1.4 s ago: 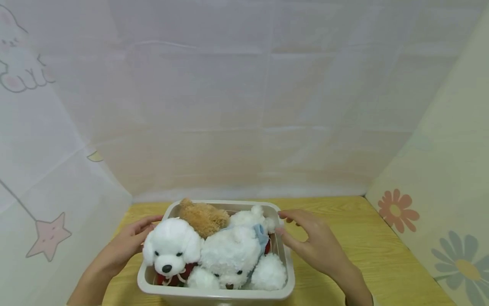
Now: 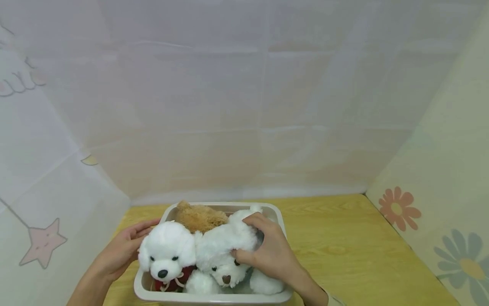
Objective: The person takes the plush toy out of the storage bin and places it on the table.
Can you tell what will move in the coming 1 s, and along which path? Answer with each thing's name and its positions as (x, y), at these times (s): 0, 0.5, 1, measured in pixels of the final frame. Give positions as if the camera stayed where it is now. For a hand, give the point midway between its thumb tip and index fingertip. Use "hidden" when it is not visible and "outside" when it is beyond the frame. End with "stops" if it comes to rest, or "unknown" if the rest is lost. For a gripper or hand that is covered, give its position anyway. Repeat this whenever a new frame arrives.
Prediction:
right hand: (238, 241) (255, 230) (255, 224)

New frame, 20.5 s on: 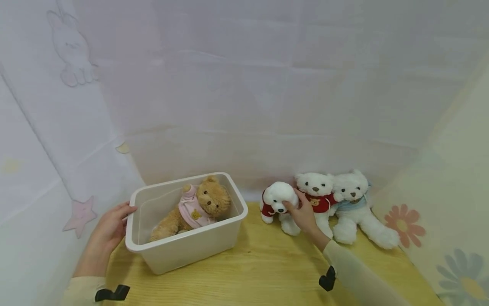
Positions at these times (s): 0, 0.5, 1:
right hand: (294, 195) (305, 181) (289, 172)

